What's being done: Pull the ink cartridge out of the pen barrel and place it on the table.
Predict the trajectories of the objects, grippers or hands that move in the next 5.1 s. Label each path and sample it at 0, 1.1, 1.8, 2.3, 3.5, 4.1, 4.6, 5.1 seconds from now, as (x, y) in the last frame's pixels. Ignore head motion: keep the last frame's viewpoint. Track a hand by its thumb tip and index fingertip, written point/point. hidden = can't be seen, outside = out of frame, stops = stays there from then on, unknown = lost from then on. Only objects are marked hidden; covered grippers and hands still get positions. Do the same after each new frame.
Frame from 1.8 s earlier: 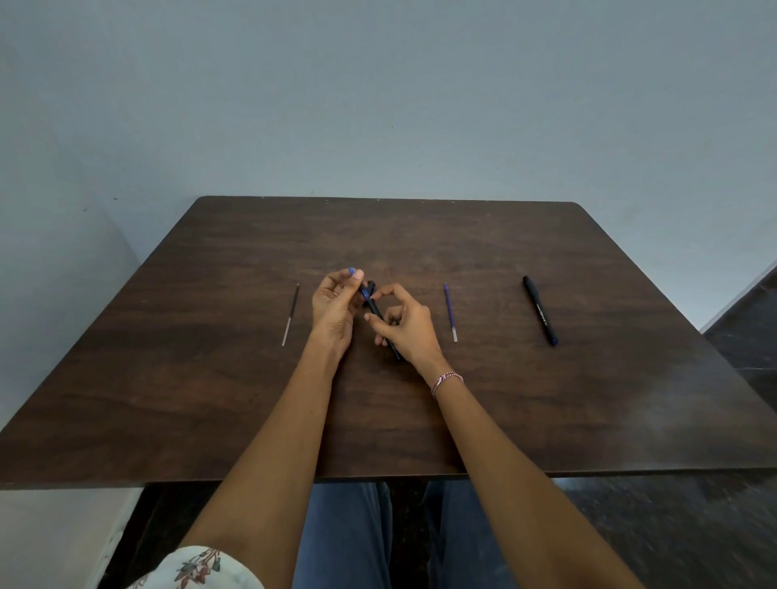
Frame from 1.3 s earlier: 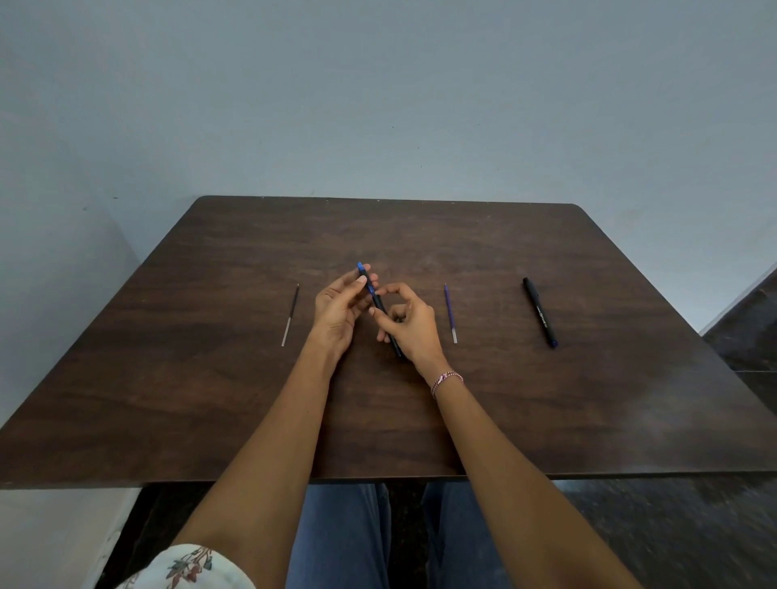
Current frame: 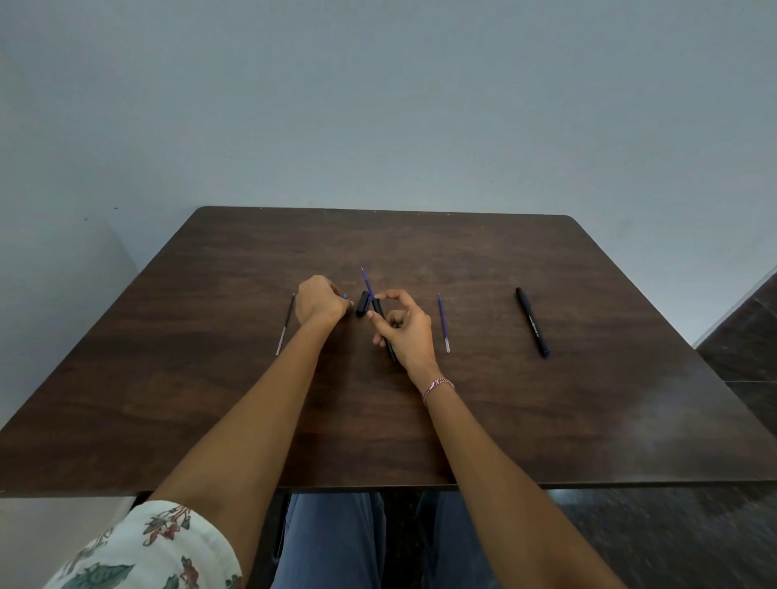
black pen barrel: (385, 330) (388, 328) (385, 330) (387, 331) (386, 325) (389, 318) (385, 322) (379, 313)
blue ink cartridge: (370, 293) (379, 291) (357, 252) (287, 292) hidden (278, 320) stops
left hand: (348, 301)/(339, 297) (378, 281)/(372, 282) (346, 225)/(341, 226) (297, 269)/(280, 270) (303, 258)/(303, 262) (380, 316)/(382, 306) (390, 328)/(386, 309) (385, 320)/(379, 306)
right hand: (371, 313)/(378, 300) (375, 310)/(385, 298) (373, 312)/(382, 301) (374, 314)/(382, 301) (372, 308)/(382, 291) (380, 301)/(394, 288) (384, 303)/(392, 291) (434, 302)/(440, 293)

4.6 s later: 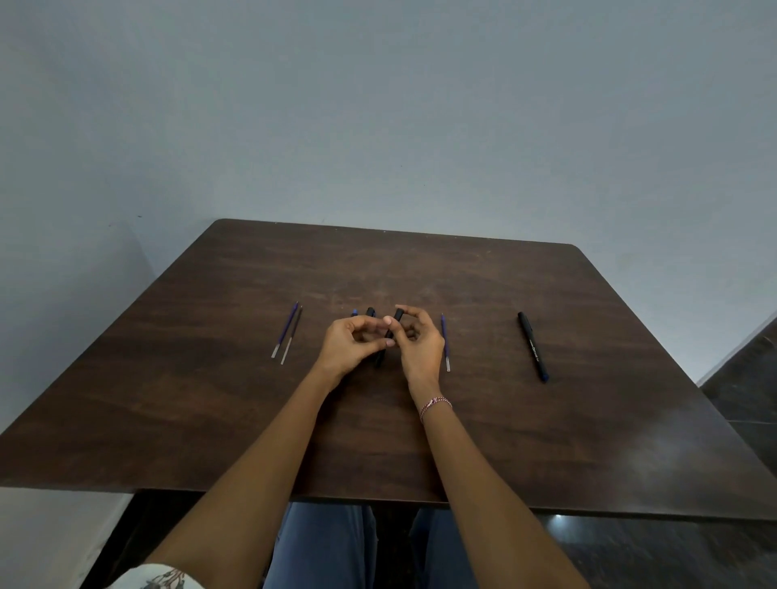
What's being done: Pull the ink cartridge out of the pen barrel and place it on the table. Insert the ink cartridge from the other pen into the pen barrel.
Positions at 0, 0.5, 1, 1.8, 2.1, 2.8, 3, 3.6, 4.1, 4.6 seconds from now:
black pen barrel: (387, 338) (382, 329) (382, 331) (375, 323) (375, 323) (375, 323) (374, 323) (351, 313) (332, 307) (335, 307)
blue ink cartridge: (446, 344) (445, 344) (445, 344) (421, 278) (409, 260) (392, 283) (384, 294) (356, 289) (330, 281) (333, 281)
left hand: (392, 344)/(389, 325) (388, 336)/(383, 322) (387, 336)/(383, 321) (380, 330)/(371, 315) (381, 331)/(373, 316) (381, 330)/(373, 316) (380, 329)/(373, 315) (357, 317)/(349, 304) (340, 310)/(329, 300) (342, 310)/(331, 301)
right hand: (387, 320)/(396, 308) (436, 322)/(442, 313) (443, 334)/(453, 333) (425, 272)/(430, 266) (413, 256)/(420, 247) (395, 273)/(400, 274) (387, 280)/(392, 287) (385, 273)/(383, 277) (356, 295)/(356, 293) (348, 304)/(352, 302)

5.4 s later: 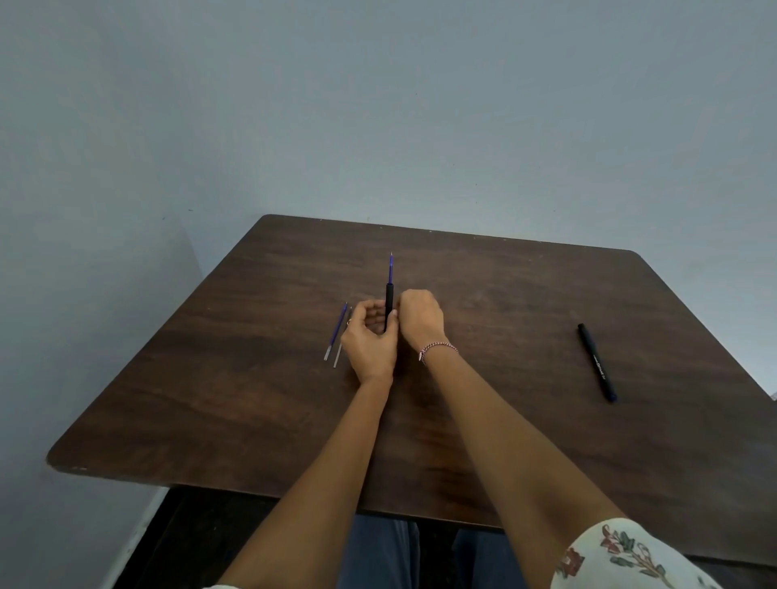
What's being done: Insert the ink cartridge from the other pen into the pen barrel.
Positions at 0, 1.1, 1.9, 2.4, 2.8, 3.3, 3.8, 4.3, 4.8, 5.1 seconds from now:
black pen barrel: (388, 310) (430, 331) (430, 335) (432, 336) (433, 336) (434, 336) (437, 337) (442, 343) (445, 344) (447, 348)
black pen grip section with blue tip: hidden (490, 314) (506, 311) (494, 314) (484, 319) (484, 321) stops
blue ink cartridge: (390, 284) (453, 313) (460, 323) (463, 323) hidden hidden hidden hidden hidden hidden
left hand: (395, 314)/(386, 304) (432, 339)/(430, 325) (431, 342)/(434, 329) (434, 341)/(437, 326) (435, 339)/(439, 326) (435, 338)/(440, 327) (437, 341)/(442, 330) (442, 347)/(445, 335) (446, 351)/(444, 339) (449, 355)/(445, 341)
right hand: (403, 309)/(405, 312) (482, 314)/(498, 303) (500, 312)/(519, 303) (484, 315)/(499, 298) (474, 317)/(479, 312) (474, 315)/(480, 321) (470, 318)/(479, 325) (478, 314)/(478, 301) (474, 319)/(483, 303) (470, 320)/(486, 305)

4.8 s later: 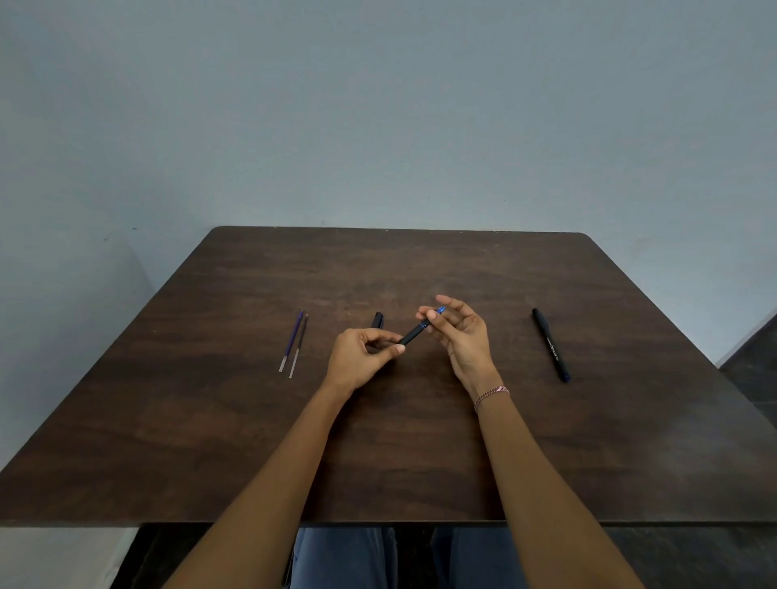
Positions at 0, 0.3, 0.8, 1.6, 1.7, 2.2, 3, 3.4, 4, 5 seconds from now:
black pen barrel: (402, 342) (403, 346) (400, 346) (400, 349) (400, 349) (398, 353) (407, 349) (407, 356) stops
left hand: (402, 349)/(401, 337) (405, 353)/(401, 339) (401, 351)/(400, 340) (404, 353)/(402, 342) (404, 354)/(402, 341) (401, 354)/(402, 341) (410, 348)/(412, 343) stops
right hand: (427, 314)/(435, 298) (423, 315)/(438, 299) (429, 320)/(428, 293) (431, 309)/(428, 296) (435, 308)/(426, 295) (424, 317)/(424, 303) (434, 308)/(424, 294) (427, 311)/(424, 306) (431, 318)/(416, 300) (433, 309)/(424, 297)

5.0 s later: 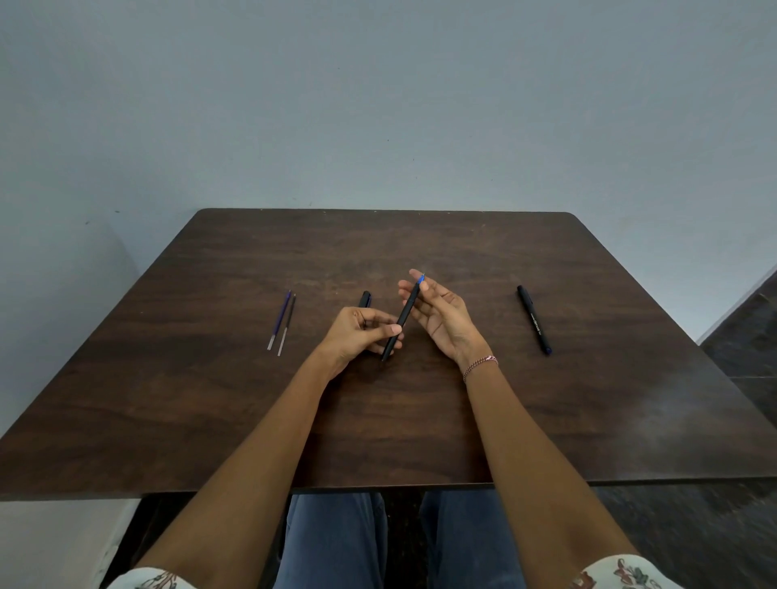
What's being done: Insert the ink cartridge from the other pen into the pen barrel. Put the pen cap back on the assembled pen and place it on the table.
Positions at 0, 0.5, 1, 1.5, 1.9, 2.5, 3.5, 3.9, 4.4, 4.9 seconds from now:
black pen barrel: (395, 334) (394, 335) (394, 335) (395, 337) (394, 338) (372, 308) (366, 308) (373, 315) (385, 326) (388, 327)
black pen grip section with blue tip: (415, 291) (414, 290) (415, 290) (416, 294) (417, 293) (368, 262) (362, 263) (377, 270) (409, 288) (415, 294)
black pen cap: (364, 300) (364, 300) (364, 300) (364, 300) (364, 300) hidden (386, 307) (394, 294) (424, 282) (440, 278)
left hand: (399, 330)/(400, 324) (398, 330)/(400, 324) (401, 332)/(400, 323) (403, 334)/(400, 325) (402, 334)/(400, 326) (373, 307)/(368, 299) (367, 306)/(362, 301) (376, 311)/(372, 304) (392, 325)/(388, 317) (395, 330)/(391, 320)
right hand: (419, 286)/(411, 275) (418, 291)/(408, 274) (416, 294)/(413, 277) (414, 291)/(407, 280) (417, 293)/(406, 277) (409, 295)/(394, 288) (378, 307)/(384, 309) (390, 299)/(392, 290) (428, 277)/(435, 273) (445, 274)/(454, 271)

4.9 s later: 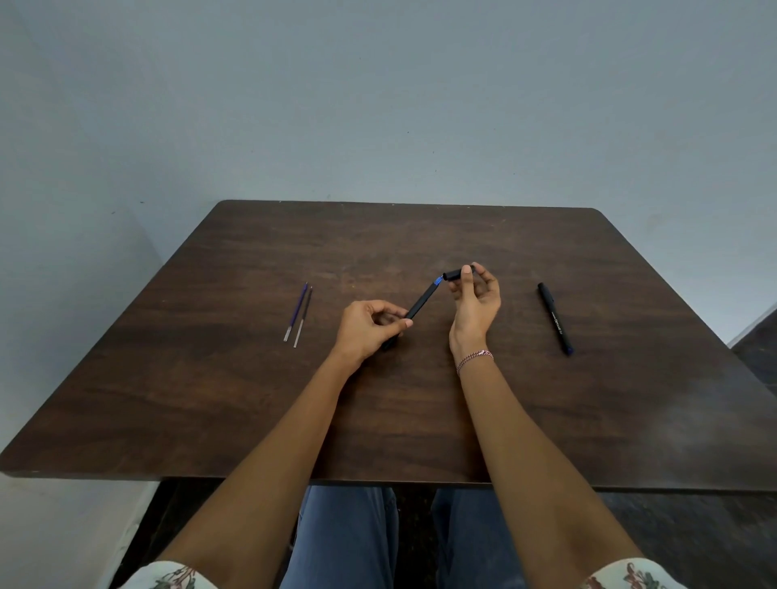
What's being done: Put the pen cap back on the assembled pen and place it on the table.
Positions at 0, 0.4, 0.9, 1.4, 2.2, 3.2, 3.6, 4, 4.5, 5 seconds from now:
black pen barrel: (404, 322) (404, 323) (405, 323) (404, 323) (399, 318) (400, 320) (403, 316) (417, 311) (484, 307) (533, 320)
black pen grip section with blue tip: (432, 289) (432, 291) (431, 292) (429, 292) (414, 286) (412, 291) (416, 289) (429, 286) (496, 281) (533, 293)
black pen cap: (459, 273) (456, 272) (450, 267) (447, 269) (422, 270) (421, 273) (423, 272) (435, 274) (506, 269) (539, 280)
left hand: (411, 326)/(408, 315) (410, 327)/(407, 317) (411, 327)/(408, 317) (410, 325)/(407, 316) (404, 316)/(401, 308) (405, 316)/(399, 310) (406, 320)/(400, 306) (412, 349)/(411, 313) (482, 346)/(474, 321) (552, 357)/(534, 327)
right hand: (464, 270)/(473, 267) (459, 270)/(469, 264) (441, 272)/(462, 255) (436, 280)/(454, 255) (401, 289)/(428, 254) (402, 295)/(425, 259) (406, 290)/(429, 260) (417, 290)/(439, 265) (514, 258)/(505, 258) (548, 244)/(526, 262)

